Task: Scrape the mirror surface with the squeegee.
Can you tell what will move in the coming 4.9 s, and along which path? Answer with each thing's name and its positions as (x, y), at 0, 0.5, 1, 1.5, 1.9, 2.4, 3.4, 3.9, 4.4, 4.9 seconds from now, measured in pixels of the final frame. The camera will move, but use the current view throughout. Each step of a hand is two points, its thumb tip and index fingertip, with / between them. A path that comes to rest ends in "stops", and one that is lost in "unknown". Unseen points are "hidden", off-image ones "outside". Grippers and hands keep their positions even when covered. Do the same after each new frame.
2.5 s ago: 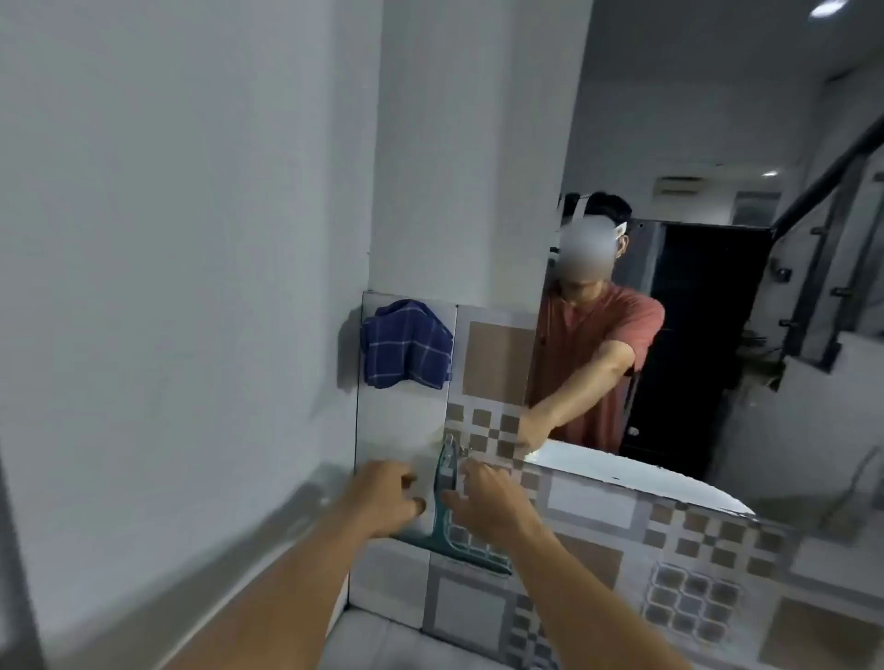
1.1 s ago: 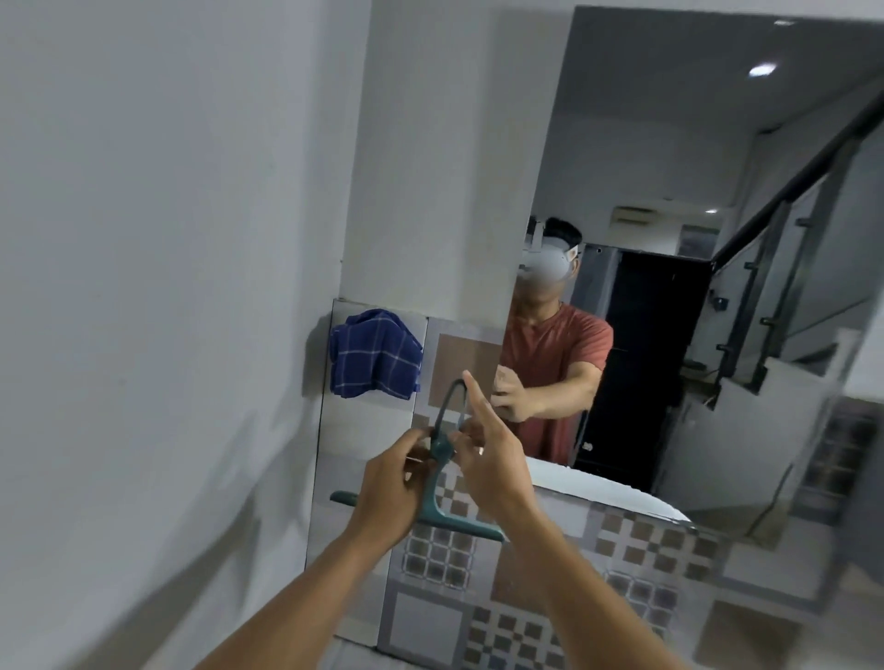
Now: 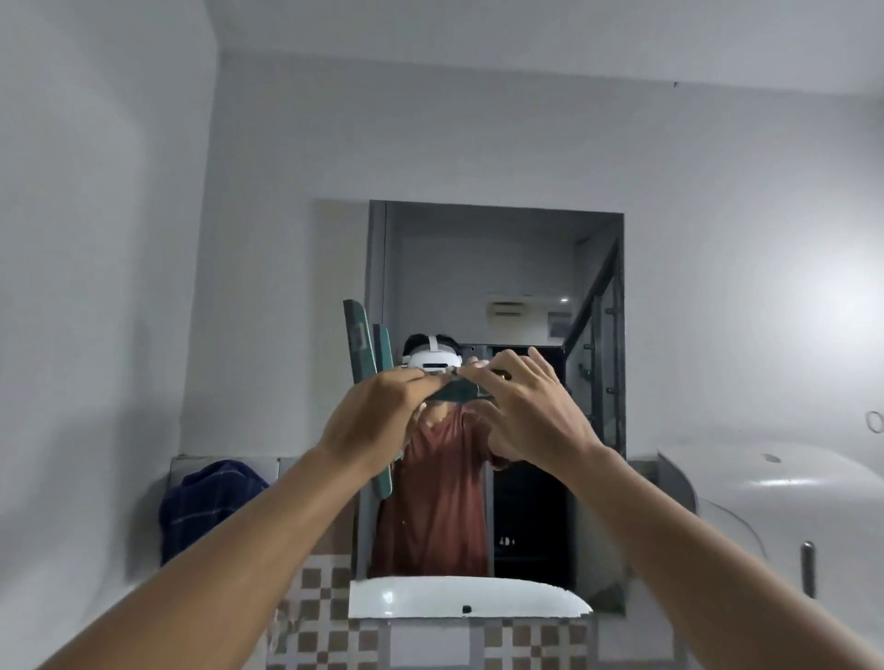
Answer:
teal squeegee: (370, 380) (406, 302) (427, 275) (528, 267) (562, 285) (580, 317) (458, 340) (438, 358) (474, 366) (534, 357)
left hand: (417, 402)/(446, 379) (429, 476)/(423, 432) (435, 491)/(442, 415) (432, 492)/(439, 419) (432, 487)/(440, 413) (427, 496)/(423, 420) (395, 525)/(401, 458) (395, 519)/(401, 453) (395, 523)/(400, 452) (413, 380)/(412, 334)
right hand: (470, 406)/(468, 367) (467, 314)/(448, 282) (482, 285)/(465, 254) (595, 301)/(575, 264) (604, 328)/(602, 299) (595, 369)/(599, 348) (422, 390)/(458, 356) (456, 417)/(450, 367) (549, 394)/(500, 360) (598, 404)/(562, 355)

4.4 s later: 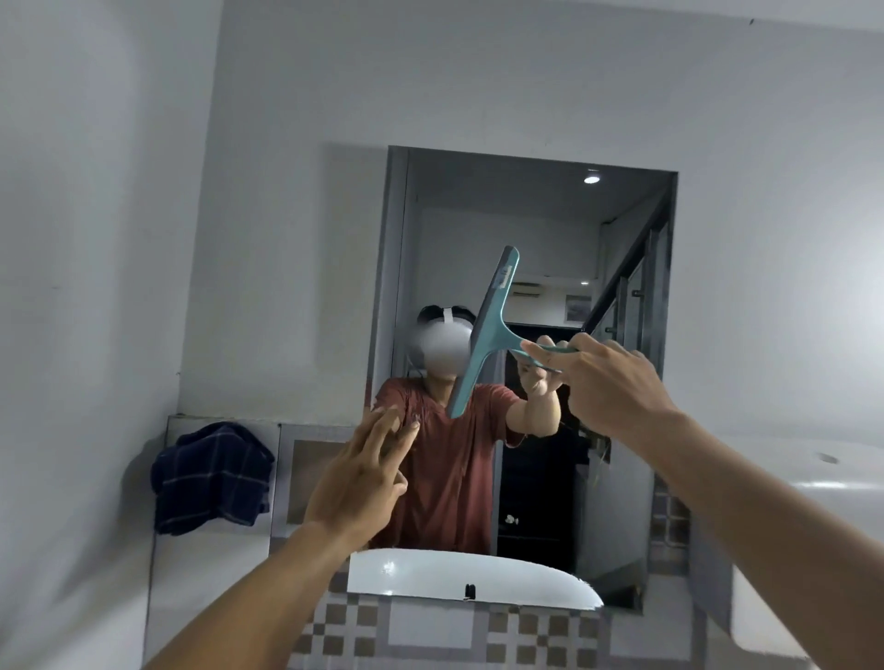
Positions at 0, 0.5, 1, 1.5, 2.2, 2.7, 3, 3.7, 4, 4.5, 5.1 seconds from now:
teal squeegee: (496, 336) (564, 329) (602, 364) (549, 375) (444, 422) (543, 427) (573, 440) (586, 515) (558, 531) (464, 519) (432, 522)
left hand: (401, 499)/(409, 425) (427, 347)/(429, 297) (428, 328)/(437, 279) (415, 312)/(426, 277) (409, 313)/(424, 279) (417, 330)/(425, 288) (423, 385)/(434, 326) (417, 380)/(431, 325) (409, 380)/(423, 324) stops
right hand: (580, 370)/(526, 330) (634, 386)/(596, 329) (583, 430)/(609, 377) (486, 411)/(544, 385) (448, 507)/(448, 445) (626, 480)/(576, 424) (635, 517)/(609, 448) (560, 600)/(597, 538) (501, 583)/(557, 542) (400, 590)/(458, 533) (446, 609)/(447, 534)

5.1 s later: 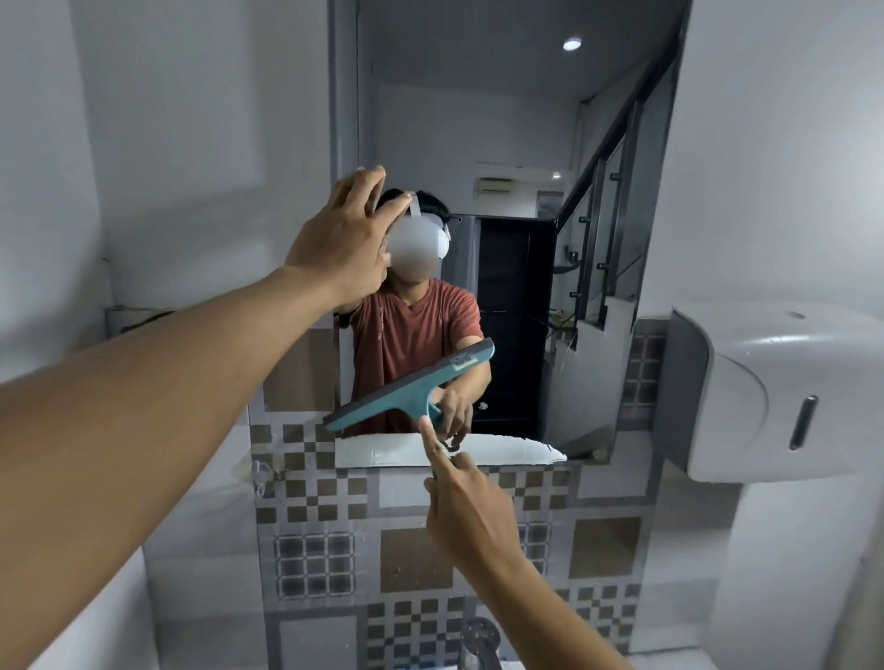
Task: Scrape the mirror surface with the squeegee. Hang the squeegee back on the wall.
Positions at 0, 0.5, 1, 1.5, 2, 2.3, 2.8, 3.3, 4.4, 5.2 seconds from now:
teal squeegee: (414, 398) (418, 410) (488, 392) (560, 410) (538, 434) (509, 443) (445, 453) (400, 467) (427, 529) (431, 554)
left hand: (381, 253)/(397, 193) (380, 252)/(396, 192) (382, 254)/(396, 195) (378, 252)/(394, 195) (376, 256)/(395, 199) (376, 251)/(395, 193) (395, 300)/(395, 217) (392, 297)/(397, 215) (390, 302)/(397, 229) (465, 546)/(481, 527)
right hand: (433, 472)/(431, 407) (484, 458)/(442, 404) (560, 459)/(518, 395) (570, 493)/(579, 423) (500, 513)/(540, 447) (449, 481)/(507, 452) (382, 498)/(446, 462) (371, 545)/(413, 479) (421, 602)/(440, 523) (494, 575)/(489, 538)

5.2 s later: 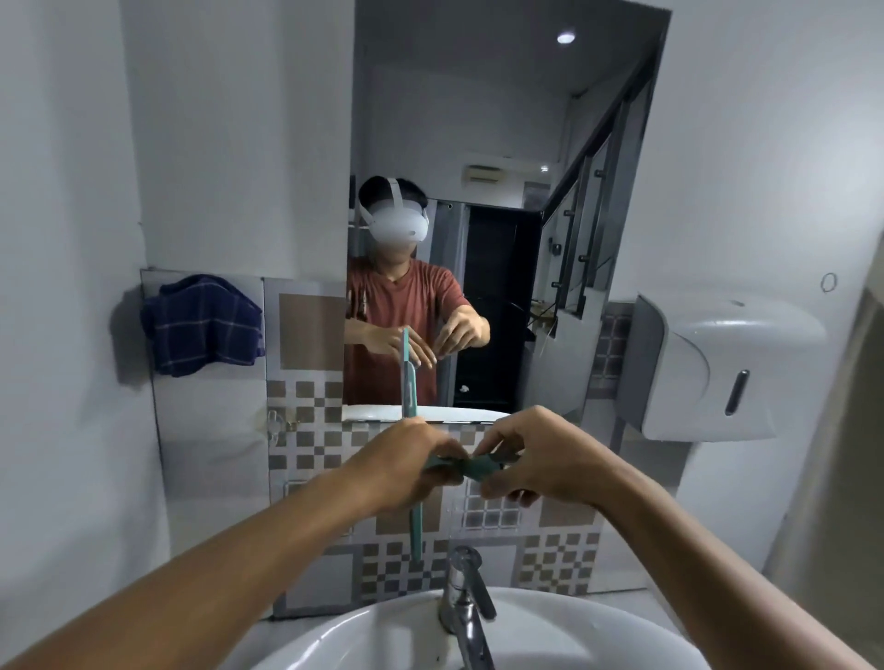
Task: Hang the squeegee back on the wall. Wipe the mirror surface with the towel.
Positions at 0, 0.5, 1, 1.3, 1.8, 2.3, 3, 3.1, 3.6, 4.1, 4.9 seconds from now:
teal squeegee: (439, 463) (363, 496) (268, 497) (240, 501) (252, 468) (260, 478) (226, 462) stops
blue checked towel: (203, 325) (203, 325) (203, 325) (203, 325) (203, 325) (203, 325) (203, 325) (203, 325) (207, 319) (212, 306) (383, 280)
left hand: (460, 474)/(472, 461) (396, 444)/(409, 445) (295, 432)/(297, 368) (266, 451)/(266, 387) (270, 436)/(271, 382) (268, 466)/(269, 412) (218, 378)/(222, 357) (197, 330)/(202, 312) (187, 292)/(197, 261) (185, 289)/(195, 269) (376, 248)/(378, 238)
right hand: (483, 491)/(480, 465) (424, 406)/(421, 379) (319, 410)/(315, 360) (283, 441)/(278, 384) (291, 427)/(288, 380) (287, 455)/(280, 403) (267, 368)/(268, 334) (251, 332)/(254, 300) (235, 305)/(224, 305) (239, 298)/(225, 275) (393, 230)/(406, 229)

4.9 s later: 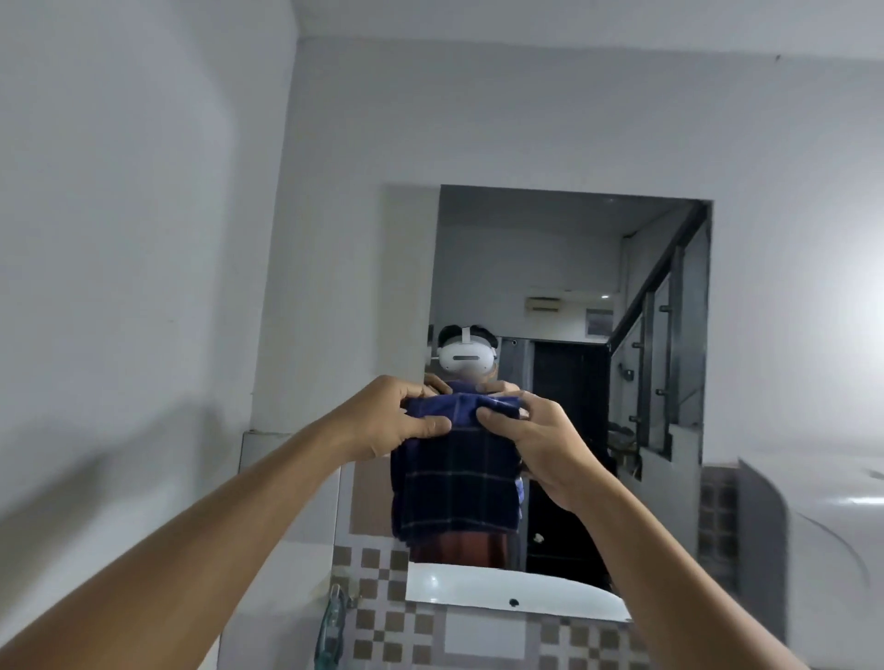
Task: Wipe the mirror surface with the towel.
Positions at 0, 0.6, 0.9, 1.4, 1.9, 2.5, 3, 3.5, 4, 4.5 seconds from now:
blue checked towel: (457, 467) (516, 333) (507, 306) (518, 314) (484, 273) (631, 242) (609, 302) (496, 356) (656, 350) (570, 384)
left hand: (450, 425)/(452, 413) (522, 283)/(523, 288) (527, 264)/(516, 255) (465, 377)/(460, 341) (476, 424)/(455, 372) (475, 420)/(471, 371) (478, 452)/(467, 408) (469, 503)/(468, 439) (470, 487)/(469, 436) (457, 531)/(461, 473)
right hand: (466, 409)/(478, 403) (557, 316)/(579, 279) (521, 320)/(539, 271) (504, 323)/(512, 272) (446, 277)/(448, 238) (605, 227)/(628, 202) (583, 284)/(608, 265) (466, 371)/(459, 336) (630, 338)/(653, 310) (532, 379)/(551, 345)

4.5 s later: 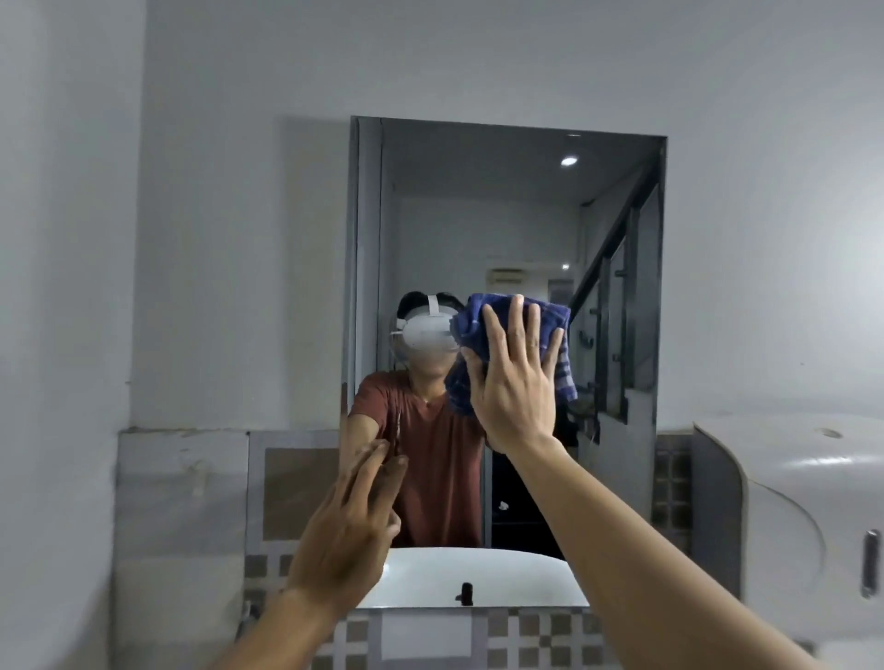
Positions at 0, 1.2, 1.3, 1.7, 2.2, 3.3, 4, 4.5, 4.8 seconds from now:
blue checked towel: (511, 352) (600, 389) (602, 409) (520, 438) (399, 489) (603, 535) (483, 547) (376, 582) (334, 645)
left hand: (389, 527)/(392, 461) (427, 386)/(432, 326) (428, 386)/(432, 326) (413, 340)/(423, 295) (400, 334)/(418, 294) (428, 414)/(432, 345) (430, 410)/(432, 344) (424, 411)/(430, 348) (382, 421)/(392, 371)
right hand: (469, 348)/(491, 309) (574, 382)/(596, 344) (575, 402)/(602, 366) (484, 431)/(518, 395) (367, 512)/(360, 460) (573, 532)/(608, 489) (439, 555)/(461, 505) (340, 609)/(333, 557) (303, 645)/(295, 607)

